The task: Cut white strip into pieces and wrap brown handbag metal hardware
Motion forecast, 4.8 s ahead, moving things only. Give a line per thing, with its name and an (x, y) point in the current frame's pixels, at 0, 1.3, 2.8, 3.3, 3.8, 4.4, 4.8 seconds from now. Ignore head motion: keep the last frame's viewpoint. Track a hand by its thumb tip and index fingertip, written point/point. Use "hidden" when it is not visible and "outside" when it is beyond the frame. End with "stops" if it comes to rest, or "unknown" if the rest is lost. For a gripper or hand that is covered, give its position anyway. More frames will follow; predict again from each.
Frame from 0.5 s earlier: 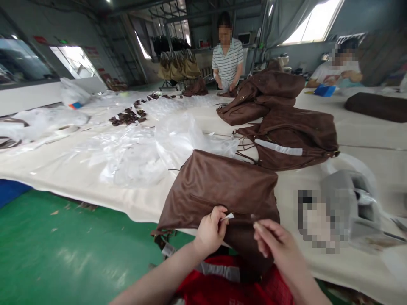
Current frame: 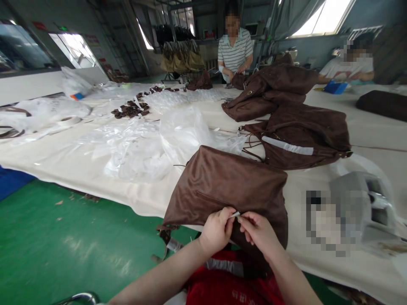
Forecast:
brown leather handbag: (229, 197) (233, 197) (237, 199) (235, 199) (237, 195) (235, 197) (236, 199)
small white wrapping piece: (235, 214) (236, 221) (238, 225) (234, 214) (244, 217) hidden hidden
left hand: (231, 219)/(235, 214) (233, 227)/(233, 222) (231, 234)/(241, 230) (234, 207)/(238, 204) (243, 208)/(241, 209) (245, 211)/(242, 207) (217, 190)/(222, 171)
right hand: (238, 217)/(238, 224) (242, 223)/(240, 228) (239, 220)/(237, 229) (237, 221)/(235, 223) (248, 218)/(246, 222) (251, 214)/(254, 222) (241, 215)/(237, 211)

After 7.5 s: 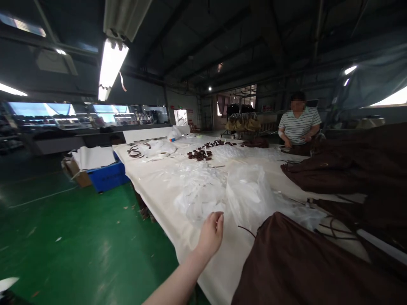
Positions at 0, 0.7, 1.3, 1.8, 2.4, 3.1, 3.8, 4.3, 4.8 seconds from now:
brown leather handbag: (312, 271) (312, 271) (312, 271) outside outside (313, 302) outside outside outside
white sleeve strip: hidden (236, 210) outside outside outside outside outside outside outside
left hand: (224, 219)/(228, 218) (239, 209)/(236, 213) outside outside outside outside outside outside outside

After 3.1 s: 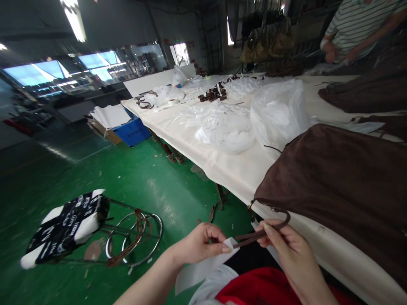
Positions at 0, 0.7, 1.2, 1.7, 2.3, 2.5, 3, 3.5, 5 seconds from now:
brown leather handbag: (340, 186) (343, 188) (356, 191) (360, 194) (363, 200) (369, 199) (371, 201) (365, 202) (363, 204)
white sleeve strip: (205, 267) (216, 263) (218, 269) (219, 259) (241, 251) (246, 242) (252, 242) hidden (245, 236)
left hand: (232, 253)/(230, 257) (240, 252)/(238, 256) (248, 250)/(241, 256) (246, 240)/(238, 251) (259, 226)/(249, 240) (260, 215)/(256, 228) (267, 212)/(264, 219) (258, 207)/(256, 212) (258, 213)/(250, 223)
right hand: (265, 226)/(261, 224) (264, 233)/(257, 233) (263, 230)/(257, 229) (274, 224)/(262, 224) (273, 211)/(266, 216) (272, 211)/(265, 213) (297, 218)/(292, 208) (292, 209)/(282, 193) (260, 214)/(255, 216)

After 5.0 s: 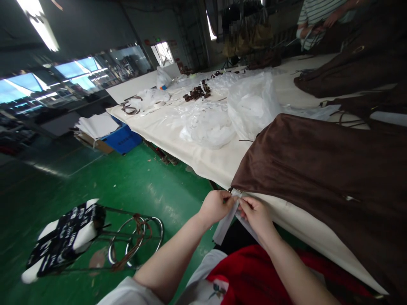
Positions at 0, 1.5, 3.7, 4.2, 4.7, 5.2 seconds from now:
brown leather handbag: (321, 178) (331, 178) (329, 176) (312, 169) (316, 171) (321, 174)
white sleeve strip: (226, 220) (200, 222) (211, 233) (210, 232) (211, 240) hidden
left hand: (235, 198)/(230, 209) (232, 211)/(238, 204) (237, 204)/(237, 213) (235, 202)/(233, 211) (235, 206)/(232, 211) (235, 207)/(237, 212)

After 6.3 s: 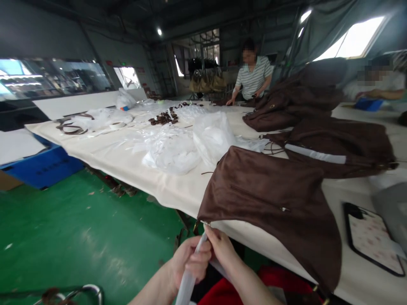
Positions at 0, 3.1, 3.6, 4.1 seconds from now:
brown leather handbag: (270, 199) (273, 165) stops
left hand: (211, 242)/(205, 255) (212, 140)/(215, 139) (208, 132)/(204, 129) (222, 216)/(220, 225)

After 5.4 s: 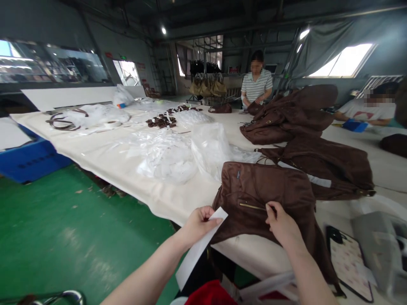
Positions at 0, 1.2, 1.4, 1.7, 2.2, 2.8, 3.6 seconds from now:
brown leather handbag: (267, 203) (273, 209) stops
white sleeve strip: (200, 247) (223, 242) (228, 246) (230, 248) (234, 253) (234, 246) (244, 234)
left hand: (224, 222)/(214, 224) (230, 241)/(223, 246) (230, 250)/(225, 253) (232, 250)/(228, 256) (238, 259)/(231, 262) (247, 240)/(240, 250) (267, 231)/(253, 237)
right hand: (267, 208)/(266, 209) (271, 249)/(263, 249) (278, 246)/(274, 242) (272, 241)/(268, 237) (268, 239)/(264, 236) (263, 236)/(254, 223) (290, 223)/(279, 215)

